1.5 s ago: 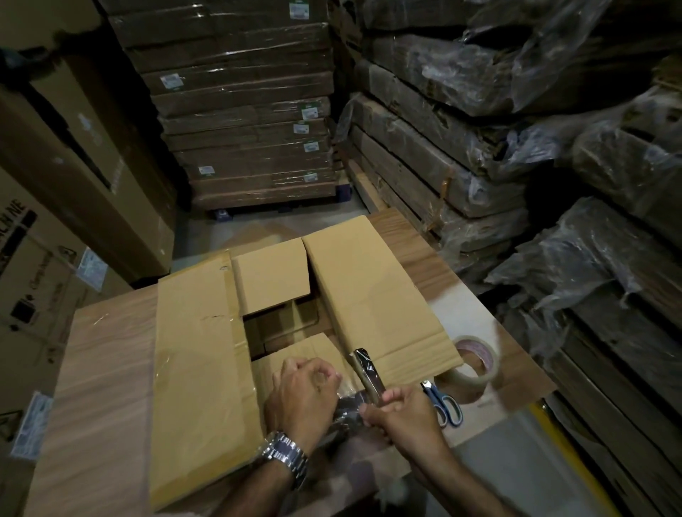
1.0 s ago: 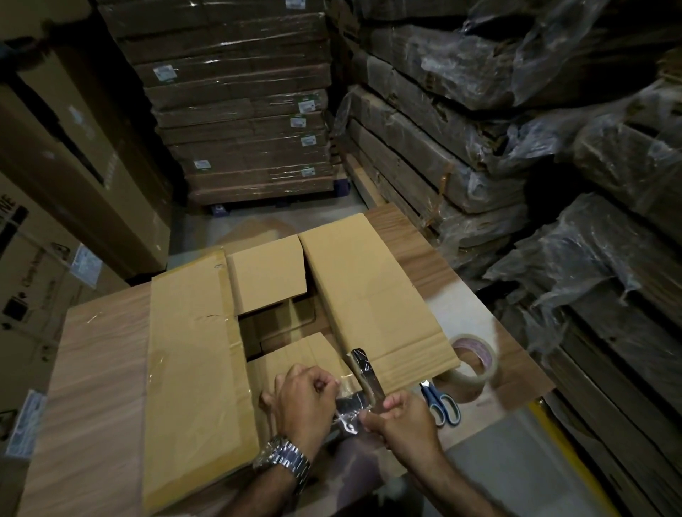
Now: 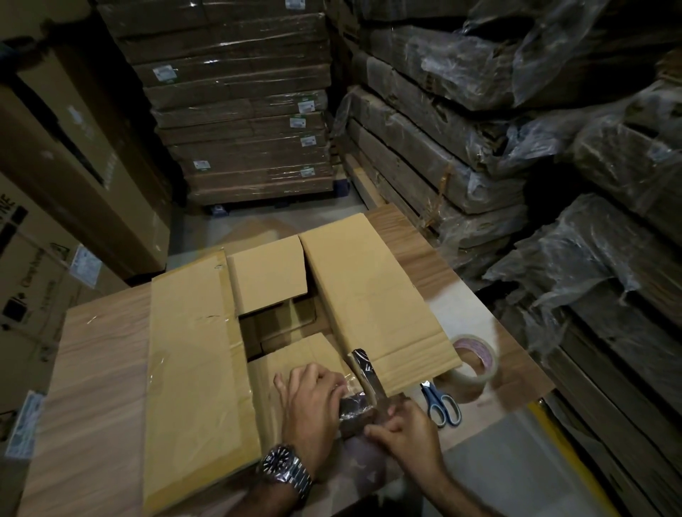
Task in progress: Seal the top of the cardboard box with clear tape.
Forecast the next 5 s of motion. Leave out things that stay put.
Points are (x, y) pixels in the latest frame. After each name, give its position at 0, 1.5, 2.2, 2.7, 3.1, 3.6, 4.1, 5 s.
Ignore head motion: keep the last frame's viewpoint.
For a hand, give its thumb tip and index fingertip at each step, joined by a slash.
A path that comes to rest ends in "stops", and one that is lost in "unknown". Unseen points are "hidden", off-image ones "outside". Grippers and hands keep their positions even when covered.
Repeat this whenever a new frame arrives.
strip of clear tape: (355, 405) (346, 406) (346, 406) (336, 409) (318, 416) stops
left hand: (343, 385)/(345, 387) (355, 420)/(334, 380) (341, 396)/(315, 336) (300, 341)/(288, 346) (291, 347)/(277, 353) stops
right hand: (365, 437)/(388, 423) (375, 425)/(373, 411) (370, 415)/(357, 389) (327, 447)/(348, 393) (320, 448)/(350, 394) (299, 449)/(334, 404) (301, 431)/(340, 397) (281, 456)/(317, 414)

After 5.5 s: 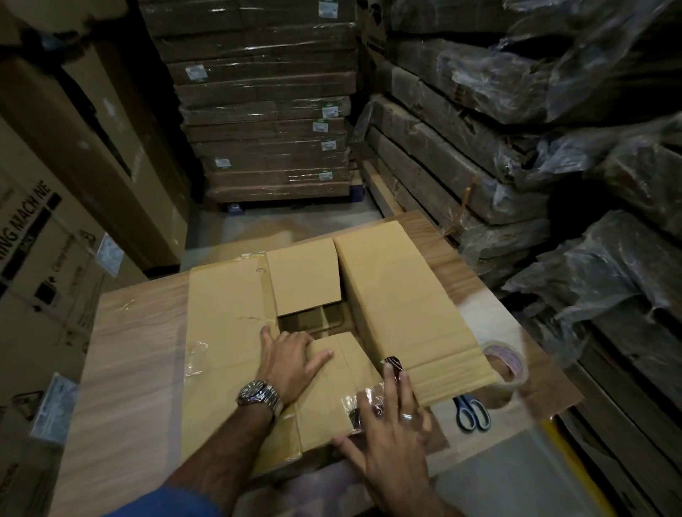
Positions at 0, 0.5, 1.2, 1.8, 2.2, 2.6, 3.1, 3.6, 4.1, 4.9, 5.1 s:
left hand: (333, 345)/(314, 345) (334, 345)/(315, 345) (335, 347)/(315, 345) (338, 349)/(315, 345) (334, 347)/(314, 345) (337, 348)/(314, 347) (334, 348)/(315, 346) (335, 347)/(316, 348) (361, 426)/(332, 386) (358, 418)/(330, 381) (357, 423)/(331, 379)
right hand: (332, 442)/(362, 411) (342, 427)/(373, 408) (354, 410)/(378, 398) (335, 431)/(364, 403) (350, 419)/(374, 397) (348, 427)/(376, 405) (321, 447)/(349, 412) (356, 457)/(364, 380) (346, 446)/(359, 370) (374, 433)/(393, 358) (385, 431)/(402, 355)

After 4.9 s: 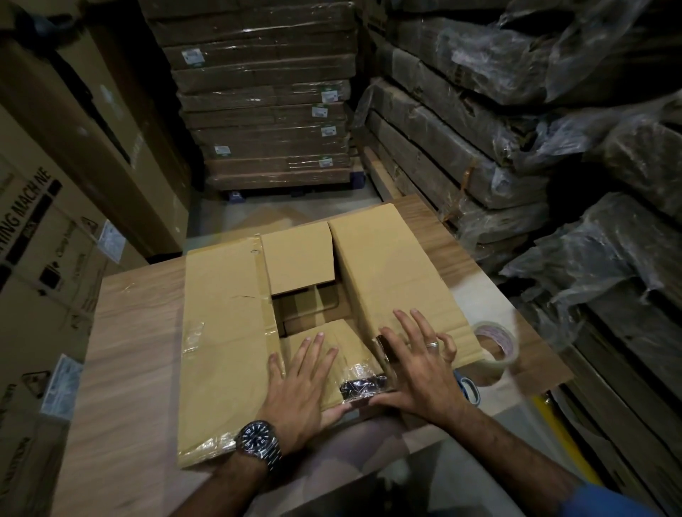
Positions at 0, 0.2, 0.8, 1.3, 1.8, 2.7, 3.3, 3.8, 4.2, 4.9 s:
cardboard box: (315, 326) (315, 326) (317, 328) (317, 327) (317, 328) (296, 334) (275, 336) stops
left hand: (348, 392)/(323, 359) (348, 397)/(324, 357) (346, 406)/(323, 360) (347, 408)/(324, 358) (347, 409)/(336, 364) (337, 392)/(309, 335) (302, 371)/(274, 329) (299, 375)/(278, 338) stops
right hand: (363, 405)/(383, 336) (373, 403)/(393, 333) (362, 408)/(381, 331) (363, 418)/(375, 335) (368, 416)/(374, 333) (420, 337)/(428, 327) (358, 392)/(365, 358) (352, 417)/(367, 385) (335, 376)/(355, 360) (337, 379)/(358, 368)

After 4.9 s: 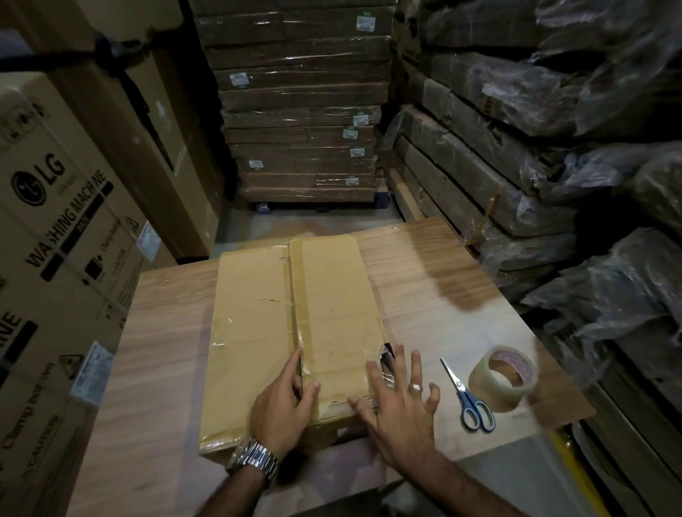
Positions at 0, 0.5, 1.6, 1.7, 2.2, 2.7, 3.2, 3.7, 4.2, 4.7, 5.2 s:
left hand: (318, 380)/(299, 340) (318, 380)/(299, 341) (318, 377)/(296, 339) (317, 378)/(295, 340) (317, 375)/(295, 339) (318, 375)/(296, 339) (318, 376)/(297, 338) (318, 375)/(296, 338) (318, 379)/(301, 352) (302, 438)/(287, 387) (246, 416)/(244, 398)
right hand: (354, 386)/(373, 379) (372, 377)/(386, 338) (401, 348)/(386, 346) (403, 353)/(388, 353) (407, 355)/(389, 352) (405, 341)/(391, 337) (410, 375)/(393, 367) (375, 430)/(391, 388) (358, 406)/(379, 386) (357, 425)/(357, 382) (409, 381)/(401, 360)

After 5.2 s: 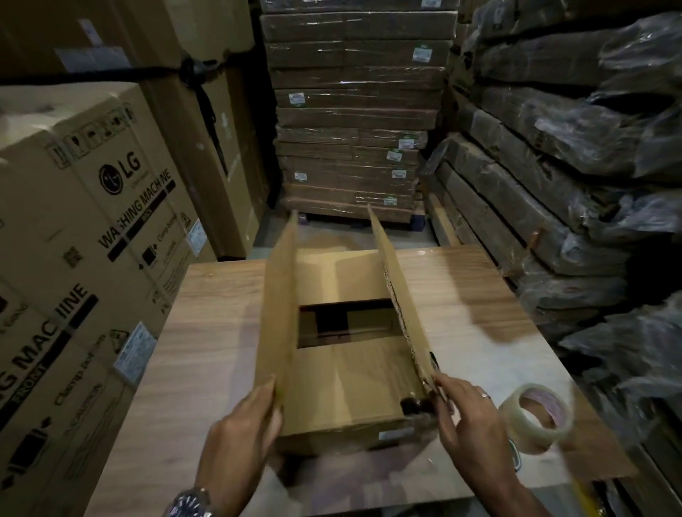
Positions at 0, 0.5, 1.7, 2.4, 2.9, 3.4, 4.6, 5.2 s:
left hand: (279, 407)/(277, 390) (210, 410)/(222, 434) (190, 404)/(207, 425) (188, 414)/(205, 434) (189, 409)/(204, 433) (188, 415)/(202, 443) (189, 410)/(202, 434) (189, 411)/(204, 440)
right hand: (437, 400)/(430, 378) (408, 421)/(414, 382) (442, 374)/(432, 402) (388, 309)/(408, 323) (455, 442)/(452, 436) (458, 511)/(438, 486) (457, 426)/(452, 416) (429, 458)/(448, 470)

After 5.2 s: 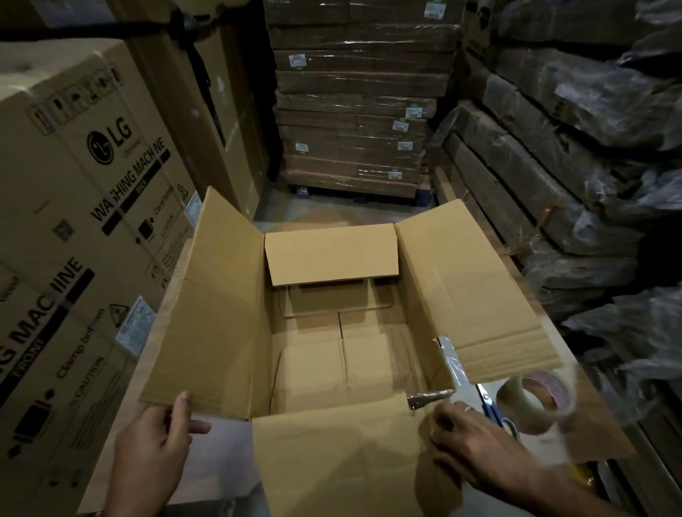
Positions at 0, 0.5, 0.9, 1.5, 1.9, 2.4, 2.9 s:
cardboard box: (341, 341) (341, 339) (340, 338) (340, 338) (339, 328) (338, 327) (351, 318)
left hand: (184, 392)/(200, 421) (188, 393)/(204, 419) (190, 394)/(206, 426) (187, 393)/(205, 422) (188, 394)/(202, 422) (195, 390)/(207, 417) (286, 391)/(279, 361)
right hand: (430, 441)/(448, 452) (373, 467)/(365, 422) (361, 442)/(360, 405) (462, 427)/(432, 399) (422, 348)/(432, 314) (420, 404)/(416, 383) (422, 363)/(417, 355)

